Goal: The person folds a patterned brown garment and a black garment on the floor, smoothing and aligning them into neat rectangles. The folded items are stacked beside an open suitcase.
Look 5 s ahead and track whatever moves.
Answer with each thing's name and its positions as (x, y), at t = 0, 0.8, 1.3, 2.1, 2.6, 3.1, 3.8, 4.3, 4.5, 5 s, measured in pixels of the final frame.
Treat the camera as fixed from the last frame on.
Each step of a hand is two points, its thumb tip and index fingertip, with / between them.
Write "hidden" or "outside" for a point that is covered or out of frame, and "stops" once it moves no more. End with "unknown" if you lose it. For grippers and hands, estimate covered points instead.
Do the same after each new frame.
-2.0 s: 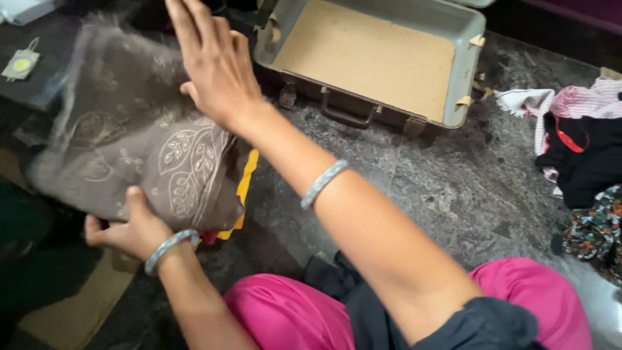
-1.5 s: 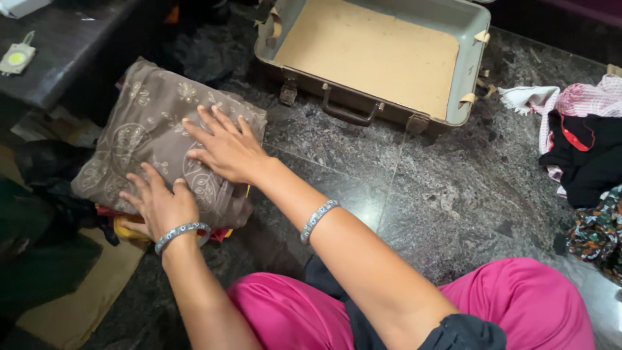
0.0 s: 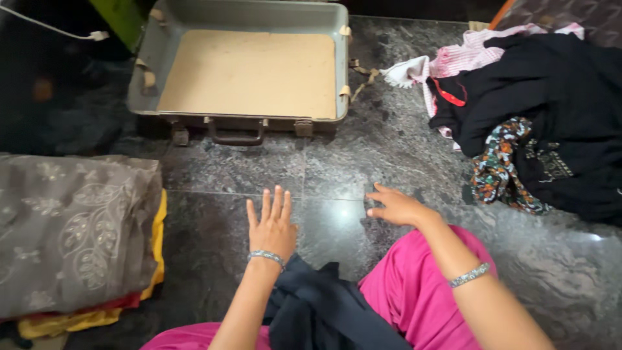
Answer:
black studded garment: (564, 126) (564, 126) (564, 126) (564, 126) (578, 123) (448, 179) (352, 183) (354, 181) (339, 196) (270, 182)
multicolored floral garment: (501, 165) (514, 156) (513, 152) (550, 141) stops
left hand: (295, 228)/(286, 192) (306, 233)/(299, 198) (309, 233)/(304, 198) (308, 233)/(304, 198) (314, 229)/(308, 191) (321, 216)/(331, 208) (168, 202)/(165, 194) (321, 229)/(300, 176) (326, 232)/(326, 200) (189, 194)/(208, 175)
right hand: (371, 215)/(368, 195) (465, 179)/(478, 172) (450, 181)/(446, 177) (502, 127)/(507, 118) (517, 127)/(507, 113) (308, 260)/(297, 257) (435, 196)/(471, 160) (433, 183)/(439, 165) (335, 250)/(316, 222) (381, 215)/(388, 156)

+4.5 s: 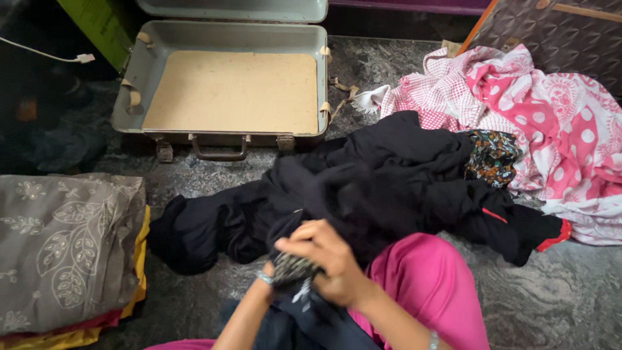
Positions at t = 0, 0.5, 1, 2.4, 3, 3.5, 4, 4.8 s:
black studded garment: (316, 209) (249, 197) (284, 187) (266, 204) (295, 196) (272, 206) (277, 201) (273, 200)
left hand: (306, 244)/(305, 213) (167, 212)/(187, 192) (193, 207)/(213, 195) (266, 252)/(271, 235) (161, 218)/(157, 209) (130, 233)/(83, 211) (238, 204)/(242, 195) (132, 206)/(131, 208)
right hand: (309, 263)/(288, 236) (360, 226)/(365, 169) (499, 142)/(487, 133) (375, 177)/(365, 162) (471, 160)/(462, 146) (395, 204)/(397, 158) (397, 174)/(400, 157) (381, 180)/(372, 167)

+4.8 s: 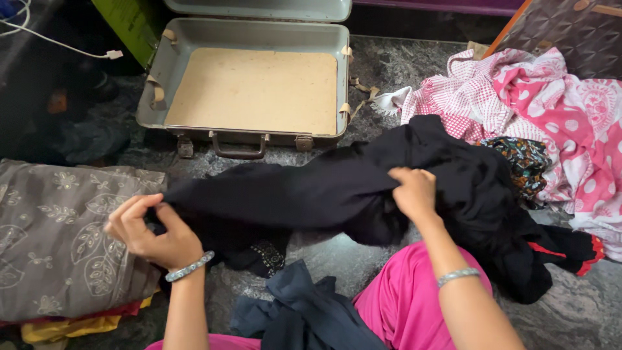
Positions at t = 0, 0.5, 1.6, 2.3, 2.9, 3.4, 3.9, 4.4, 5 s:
black studded garment: (292, 199) (388, 187) (279, 212) (251, 231) (267, 222) (260, 227) (284, 221) (279, 223) (309, 243)
black garment with red trim: (496, 219) (496, 219) (496, 219) (454, 202) (463, 189) (492, 142) stops
left hand: (159, 199)/(158, 202) (263, 240)/(235, 188) outside (205, 243)/(209, 239) (266, 248)/(270, 257) (297, 236)/(303, 243) (242, 261)/(239, 248) (296, 286)/(306, 264) (272, 243)/(257, 230)
right hand: (399, 184)/(390, 169) (617, 120)/(613, 100) (544, 112)/(541, 105) (392, 221)/(404, 162) (497, 153)/(492, 148) (377, 206)/(380, 190) (420, 193)/(424, 186) (352, 215)/(364, 184) (389, 199)/(378, 189)

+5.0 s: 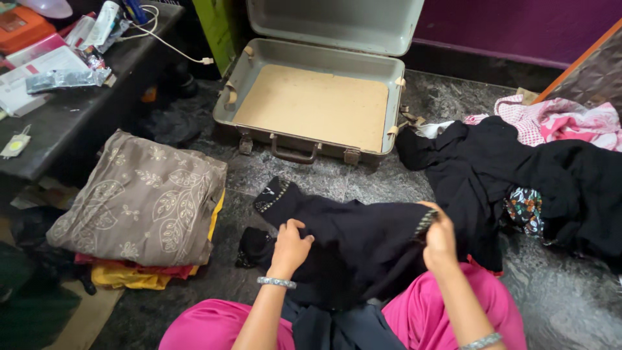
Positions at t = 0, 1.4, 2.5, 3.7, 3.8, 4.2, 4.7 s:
black studded garment: (345, 243) (337, 236) (371, 228) (387, 209) (385, 206) (323, 235) (329, 234)
left hand: (312, 238)/(300, 224) (260, 202)/(279, 189) (366, 252)/(367, 238) (301, 248)/(292, 227) (295, 236)/(291, 219) (257, 215)/(261, 204) (236, 215)/(250, 204)
right hand: (426, 215)/(416, 204) (370, 257)/(369, 241) (343, 264)/(352, 233) (529, 98)/(507, 94) (488, 102)/(466, 97) (329, 223)/(328, 211) (286, 266)/(301, 209)

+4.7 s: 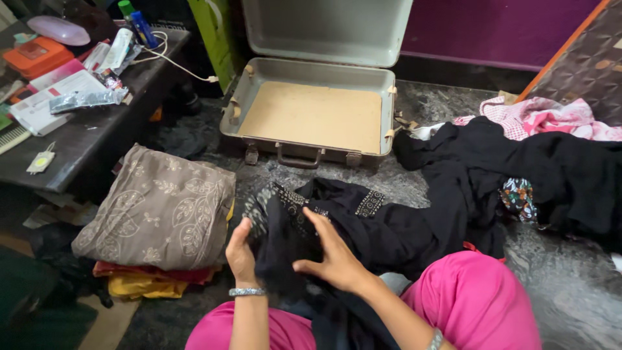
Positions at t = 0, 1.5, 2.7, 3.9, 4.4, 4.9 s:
black studded garment: (335, 233) (350, 229) (324, 229) (337, 241) (326, 232) (348, 200)
left hand: (247, 221)/(259, 211) (324, 241)/(334, 216) (190, 248)/(189, 236) (227, 219)/(224, 217) (211, 217)/(208, 217) (216, 218)/(214, 216)
right hand: (297, 265)/(308, 210) (337, 228)/(337, 222) (430, 230)/(423, 204) (332, 261)/(325, 248) (439, 189)/(428, 181) (495, 178)/(482, 170)

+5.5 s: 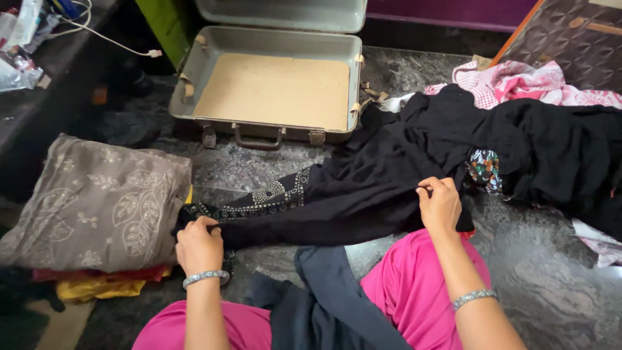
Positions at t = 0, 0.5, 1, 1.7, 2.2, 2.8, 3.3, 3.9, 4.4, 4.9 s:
black studded garment: (335, 199) (339, 201) (340, 199) (339, 200) (338, 198) (337, 198) (337, 197) (355, 187) (332, 177) (334, 157)
left hand: (216, 229)/(212, 225) (213, 228)/(212, 223) (213, 228)/(213, 223) (211, 227)/(213, 223) (208, 229)/(212, 224) (207, 232)/(211, 224) (204, 233)/(208, 222) (178, 209)/(175, 193) (63, 57)/(67, 57) (52, 296)/(29, 263)
right hand: (418, 189)/(421, 185) (411, 184)/(413, 176) (386, 209)/(387, 189) (390, 212)/(392, 193) (403, 204)/(405, 184) (408, 199)/(427, 158) (410, 203)/(417, 185) (541, 178)/(537, 156) (563, 81)/(549, 60) outside/(616, 116)

